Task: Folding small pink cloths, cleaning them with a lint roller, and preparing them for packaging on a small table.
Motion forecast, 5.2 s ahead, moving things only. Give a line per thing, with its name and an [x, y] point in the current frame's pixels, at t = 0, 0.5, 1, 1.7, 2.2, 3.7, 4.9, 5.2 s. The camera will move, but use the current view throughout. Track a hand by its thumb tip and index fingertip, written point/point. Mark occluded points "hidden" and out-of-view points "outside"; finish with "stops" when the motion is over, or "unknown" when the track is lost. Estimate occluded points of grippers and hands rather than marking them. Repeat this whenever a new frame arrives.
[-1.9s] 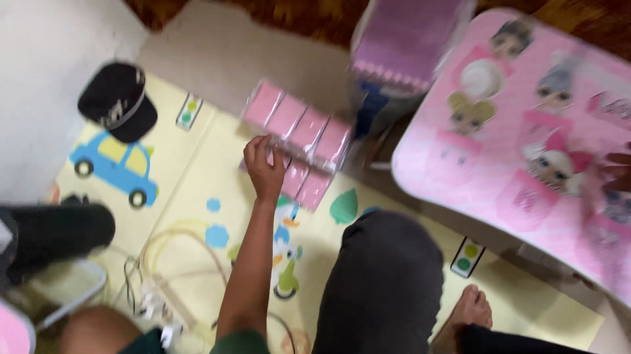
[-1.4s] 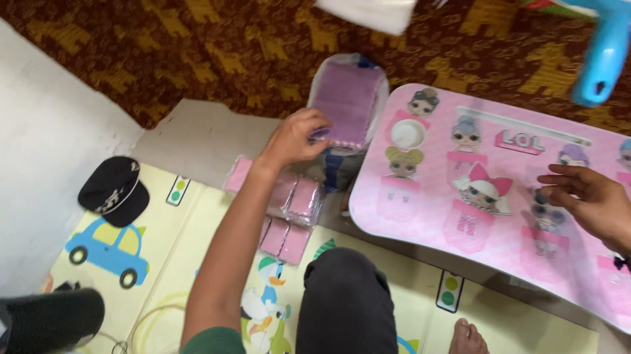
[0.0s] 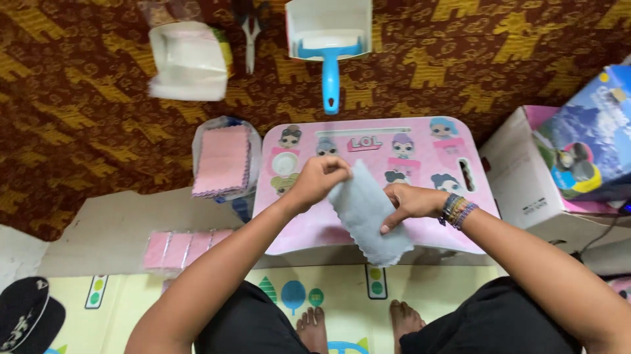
purple and gray scalloped cloth: [369, 213] [370, 211] [358, 195] [361, 179] [351, 177] stops
blue lint roller: [330, 62] [330, 62] [330, 62] [330, 62] [330, 62] [343, 181] [366, 174] [355, 162]
left hand: [348, 175]/[353, 173] [337, 198]/[341, 176] [325, 210]/[324, 190] [326, 219]/[330, 199] [326, 212]/[329, 195] [315, 253]/[316, 202] [322, 253]/[345, 214] [320, 252]/[344, 213]
right hand: [378, 235]/[369, 219] [392, 219]/[383, 205] [388, 199]/[382, 191] [386, 187]/[389, 167] [347, 82]/[339, 101] [354, 195]/[348, 180] [378, 186]/[374, 173] [368, 172]/[364, 159]

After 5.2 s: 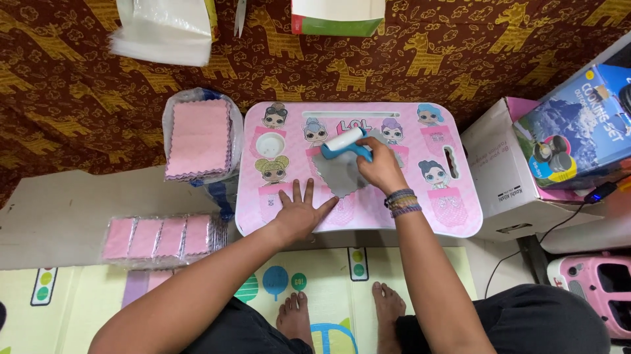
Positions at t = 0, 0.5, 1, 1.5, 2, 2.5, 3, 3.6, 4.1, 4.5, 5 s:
blue lint roller: [347, 147] [389, 186] [361, 141] [391, 175] [377, 139] [397, 165] [376, 133] [404, 173] [364, 146] [376, 163] [359, 165]
right hand: [361, 158]/[356, 144] [404, 203]/[399, 186] [374, 150]/[369, 138] [408, 186]/[400, 168] [392, 148]/[388, 135] [413, 178]/[409, 163] [391, 143]/[388, 130] [418, 191]/[416, 173] [376, 156]/[372, 143] [390, 175]/[385, 160] [370, 176]/[365, 163]

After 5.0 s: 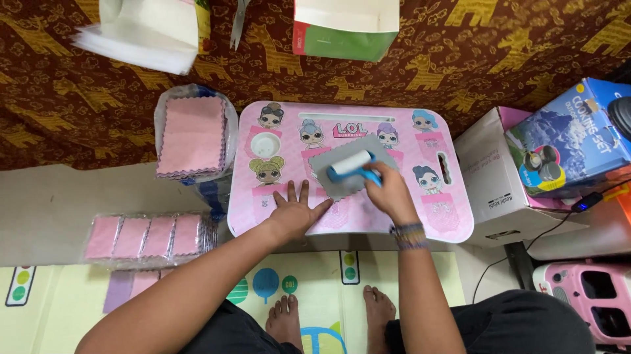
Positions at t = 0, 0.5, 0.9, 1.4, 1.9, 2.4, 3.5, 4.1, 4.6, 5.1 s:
blue lint roller: [355, 168] [356, 172] [348, 187] [332, 164] [373, 190] [347, 145] [366, 146] [387, 159] [384, 151] [394, 156]
left hand: [300, 244]/[329, 202] [299, 244]/[321, 200] [305, 241]/[299, 187] [304, 242]/[300, 187] [306, 242]/[327, 199] stops
right hand: [367, 180]/[362, 166] [369, 188]/[365, 172] [360, 203]/[355, 186] [345, 180]/[340, 165] [384, 206]/[380, 190] [359, 155]/[354, 144] [381, 153]/[375, 141] [400, 168]/[397, 156] [400, 159]/[397, 150] [405, 166]/[400, 153]

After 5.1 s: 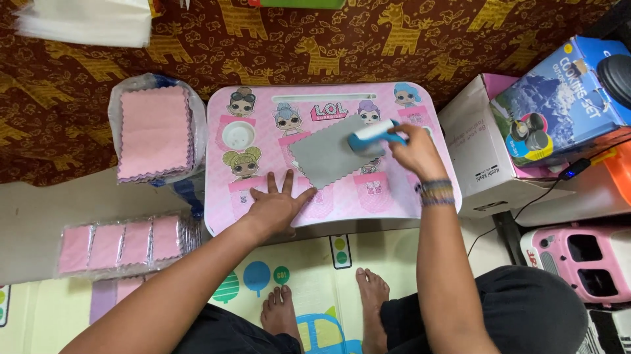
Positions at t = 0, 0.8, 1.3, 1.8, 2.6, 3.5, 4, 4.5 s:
purple and gray scalloped cloth: [334, 151] [334, 151] [334, 151] [334, 151] [334, 151] [334, 151] [332, 152] [350, 179]
blue lint roller: [378, 135] [390, 154] [359, 110] [389, 152] [420, 38] [301, 4] stops
left hand: [290, 233]/[312, 191] [290, 233]/[311, 191] [288, 232]/[311, 190] [289, 232]/[312, 189] [293, 239]/[315, 186] [293, 234]/[315, 184] [313, 229]/[310, 184] [324, 225]/[324, 180]
right hand: [389, 145]/[383, 132] [403, 163]/[397, 149] [378, 118]/[370, 109] [403, 167]/[400, 151] [410, 56]/[406, 43] outside/[295, 10] [353, 144]/[342, 129] [359, 208]/[359, 193]

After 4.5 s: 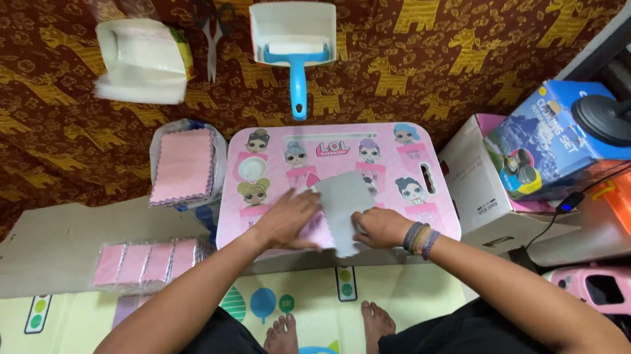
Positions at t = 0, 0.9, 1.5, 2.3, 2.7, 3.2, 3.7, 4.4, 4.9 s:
purple and gray scalloped cloth: [345, 208] [345, 196] [344, 197] [345, 195] [344, 196] [344, 194] [343, 184] stops
left hand: [319, 250]/[321, 209] [329, 192]/[320, 172] [324, 203]/[319, 188] [326, 200]/[319, 182] [325, 201]/[319, 182] [325, 202]/[320, 183] [332, 227]/[328, 209] [328, 244]/[333, 213] [316, 261]/[338, 213]
right hand: [356, 237]/[357, 223] [364, 193]/[366, 175] [362, 204]/[361, 191] [364, 202]/[362, 191] [363, 201]/[361, 190] [363, 200]/[362, 192] [342, 187]/[341, 172] [352, 198]/[350, 176] [347, 173]/[348, 155]

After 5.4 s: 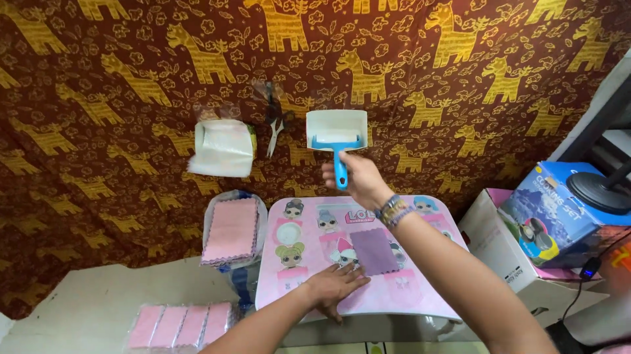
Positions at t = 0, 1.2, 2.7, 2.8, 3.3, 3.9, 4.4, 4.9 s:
blue lint roller: [337, 153] [378, 249] [373, 247] [380, 257] [396, 261] [394, 254] [393, 276] [368, 237]
left hand: [338, 325]/[368, 278] [340, 326]/[349, 272] [340, 326]/[348, 270] [340, 326]/[348, 270] [339, 324]/[367, 289] [338, 323]/[364, 288] [341, 327]/[340, 266] [341, 325]/[339, 264]
right hand: [342, 152]/[330, 164] [379, 259]/[377, 259] [382, 258]/[379, 259] [391, 272]/[386, 273] [407, 275]/[403, 279] [404, 265]/[403, 273] [409, 289]/[404, 291] [376, 249]/[375, 253]

